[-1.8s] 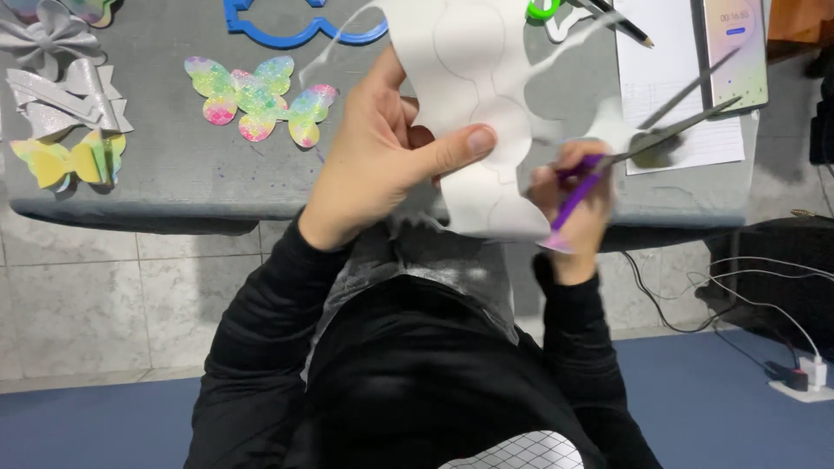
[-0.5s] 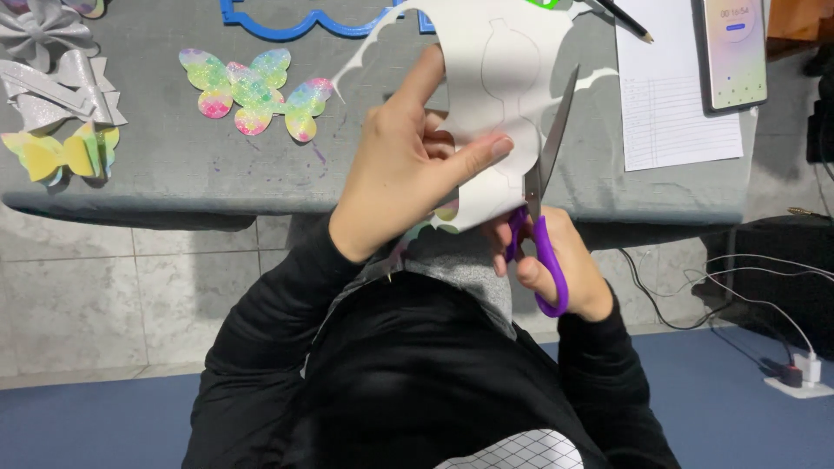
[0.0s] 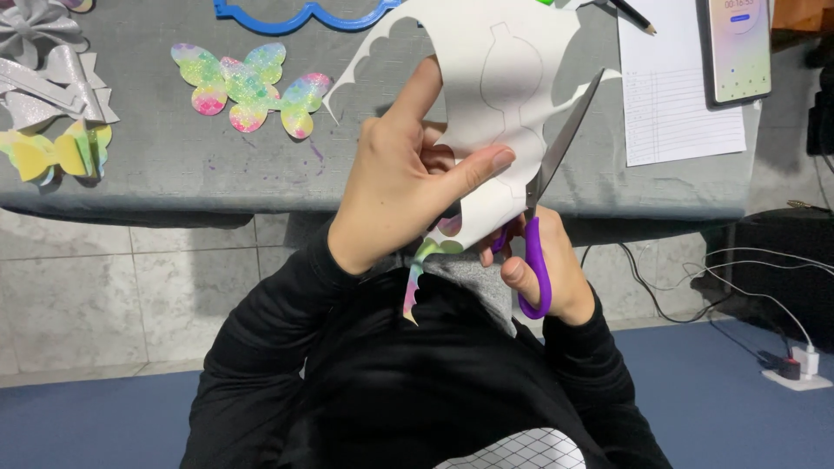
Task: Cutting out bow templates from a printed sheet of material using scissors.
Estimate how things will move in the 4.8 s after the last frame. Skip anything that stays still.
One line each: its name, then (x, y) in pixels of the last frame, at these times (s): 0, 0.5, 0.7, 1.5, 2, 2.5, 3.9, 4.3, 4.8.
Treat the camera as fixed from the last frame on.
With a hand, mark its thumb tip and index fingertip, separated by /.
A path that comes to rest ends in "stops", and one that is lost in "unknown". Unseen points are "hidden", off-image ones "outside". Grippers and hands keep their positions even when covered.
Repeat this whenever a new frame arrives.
purple-handled scissors: (533, 195) (534, 205) (535, 209) (534, 215) (540, 216) (544, 220) stops
white-backed sheet with traced bow outlines: (498, 111) (494, 112) (496, 116) (496, 121) (504, 126) (515, 124) (532, 133) (541, 142) (541, 143)
left hand: (507, 153)/(475, 83) (506, 160)/(474, 84) (505, 164)/(474, 80) (507, 163)/(481, 83) (508, 170)/(480, 108) (513, 176)/(490, 102) (510, 198)/(505, 103) (512, 208)/(521, 107) (507, 211)/(520, 105)
right hand: (507, 269)/(456, 234) (509, 273)/(510, 263) (515, 279)/(516, 269) (516, 289)/(520, 274) (523, 290)/(527, 272) (538, 295)/(539, 268) (534, 300)/(560, 272) (548, 308)/(552, 271) (539, 306)/(560, 273)

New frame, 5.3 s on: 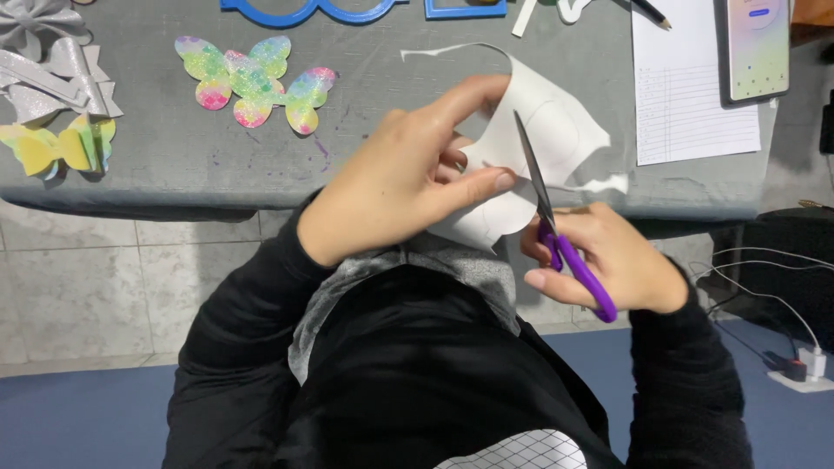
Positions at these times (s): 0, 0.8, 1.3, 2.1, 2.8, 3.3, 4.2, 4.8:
white-backed sheet with traced bow outlines: (528, 146) (505, 157) (501, 156) (504, 156) (507, 140) (503, 131) (496, 137) (493, 136)
left hand: (510, 180)/(516, 91) (500, 176)/(432, 205) (499, 178)/(431, 211) (503, 186)/(433, 216) (512, 146)/(470, 152) (511, 172)/(478, 187) (509, 179)/(476, 183) (506, 178)/(471, 185)
right hand: (523, 277)/(552, 265) (485, 265)/(485, 247) (487, 264)/(502, 264) (486, 264)/(500, 263) (485, 260)/(484, 251) (479, 256)/(473, 215) (481, 255)/(476, 226) (487, 261)/(483, 252)

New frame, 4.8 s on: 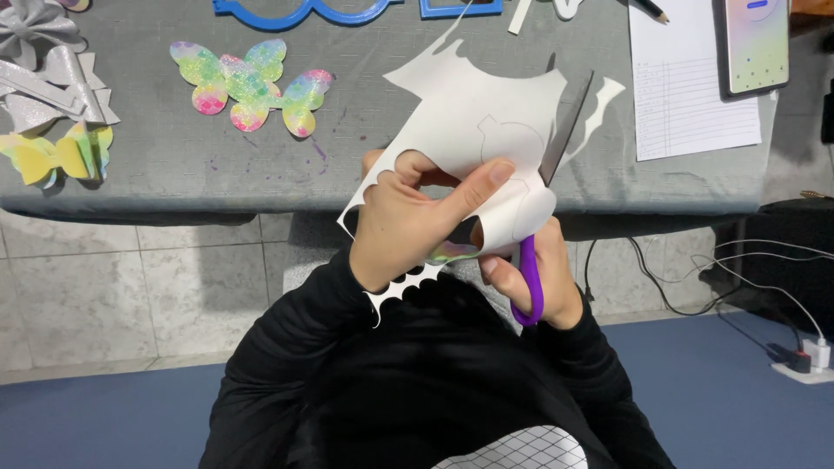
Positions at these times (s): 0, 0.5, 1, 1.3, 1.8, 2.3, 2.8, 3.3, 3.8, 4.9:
white-backed sheet with traced bow outlines: (489, 133) (494, 130) (496, 129) (502, 130) (502, 130) (509, 131) (514, 128) (523, 129) (516, 128) (513, 134)
left hand: (502, 174)/(468, 182) (505, 157)/(462, 198) (501, 155)/(460, 180) (508, 156)/(481, 155) (507, 153)/(488, 135) (510, 167)/(499, 98) (507, 165)/(470, 120) (513, 166)/(495, 157) (509, 168)/(519, 76) (508, 178)/(427, 188)
right hand: (485, 258)/(481, 249) (486, 257)/(478, 230) (493, 258)/(495, 254) (495, 259)/(485, 240) (503, 261)/(520, 261) (508, 264)/(523, 255) (514, 267)/(538, 264) (514, 266)/(536, 254) (520, 266)/(548, 261) (531, 267)/(557, 258)

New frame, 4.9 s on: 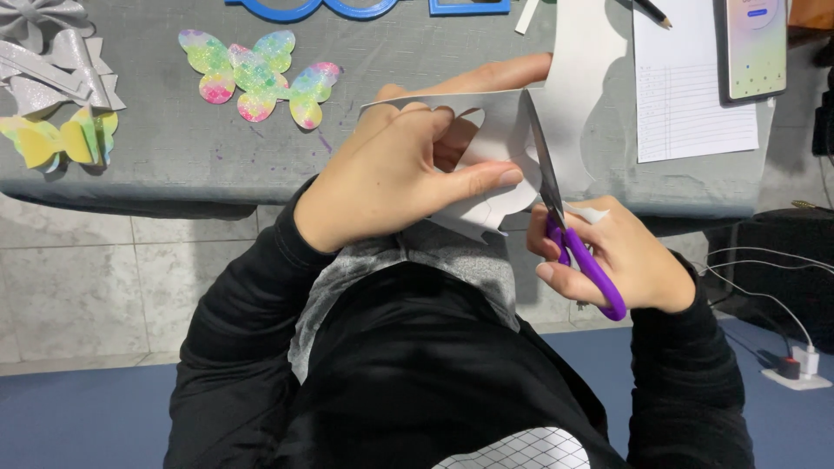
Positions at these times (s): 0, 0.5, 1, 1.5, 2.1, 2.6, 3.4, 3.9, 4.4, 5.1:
purple-handled scissors: (555, 208) (557, 209) (554, 207) (544, 205) (541, 199) (540, 200) (541, 200) (551, 203) (558, 204) (602, 170)
white-backed sheet with traced bow outlines: (521, 133) (523, 138) (517, 143) (524, 146) (528, 150) (529, 151) (530, 137) (503, 166) (504, 166) (569, 95)
left hand: (516, 177)/(434, 185) (514, 185)/(425, 174) (515, 183)/(460, 169) (520, 167)/(528, 57) (517, 174)/(524, 118) (518, 173)/(530, 105) (506, 157)/(496, 169) (501, 149)/(454, 158) (512, 153)/(465, 163) unknown
right hand: (533, 267)/(559, 258) (540, 263)/(562, 257) (547, 263)/(564, 257) (506, 264)/(519, 255) (488, 253)/(481, 223) (484, 251)/(486, 260) (496, 245)/(517, 243) (526, 266)/(559, 256) (530, 265)/(568, 262) (548, 222)/(563, 232)

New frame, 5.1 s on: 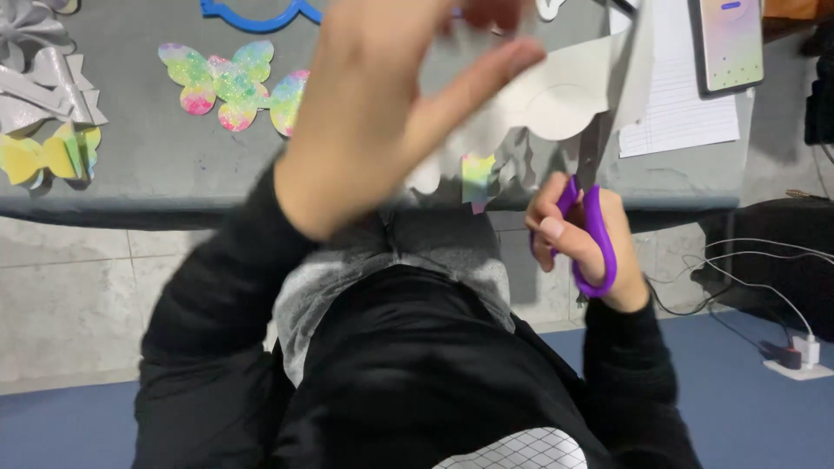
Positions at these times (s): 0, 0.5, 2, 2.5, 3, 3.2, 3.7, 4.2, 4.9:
purple-handled scissors: (588, 169) (532, 199) (500, 207) (507, 205) stops
white-backed sheet with traced bow outlines: (554, 98) (539, 94) (495, 121) (509, 127) (506, 128) (507, 127) (510, 126) (525, 127) (512, 119)
right hand: (537, 221)/(552, 231) (475, 230)/(490, 250) (468, 279)/(480, 259) (482, 275)/(492, 256) (483, 274)/(504, 261) (483, 276)/(508, 263) (484, 277)/(510, 266) (479, 269)/(505, 264) (478, 268)/(481, 256)

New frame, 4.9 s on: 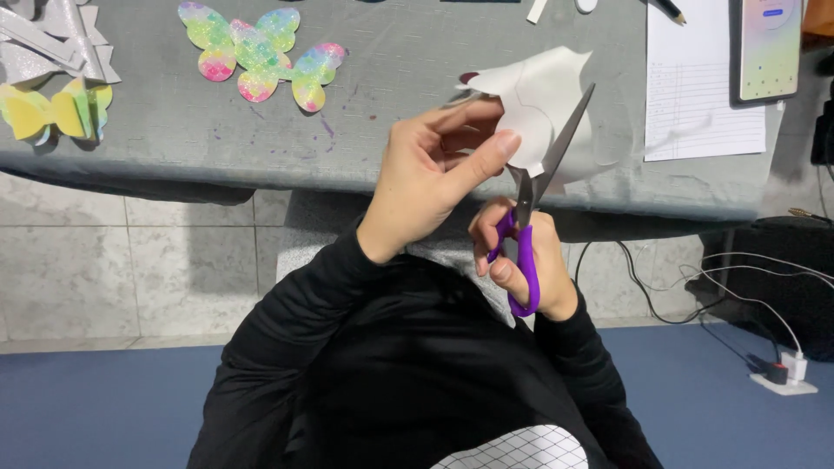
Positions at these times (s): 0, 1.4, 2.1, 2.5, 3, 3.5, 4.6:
purple-handled scissors: (528, 202) (533, 193) (537, 193) (541, 197) (546, 194) (548, 199) (553, 201)
white-backed sheet with traced bow outlines: (541, 107) (534, 97) (529, 93) (529, 90) (538, 87) (535, 82) (544, 82)
left hand: (514, 141)/(519, 122) (531, 149)/(504, 89) (535, 148)/(515, 87) (533, 152)/(507, 82) (539, 155)/(517, 80) (540, 157)/(521, 77) (543, 163)/(538, 78)
right hand: (495, 263)/(495, 250) (507, 260)/(494, 236) (512, 256)/(501, 240) (512, 258)/(514, 249) (517, 258)/(510, 240) (524, 262)/(524, 251) (526, 268)/(535, 257)

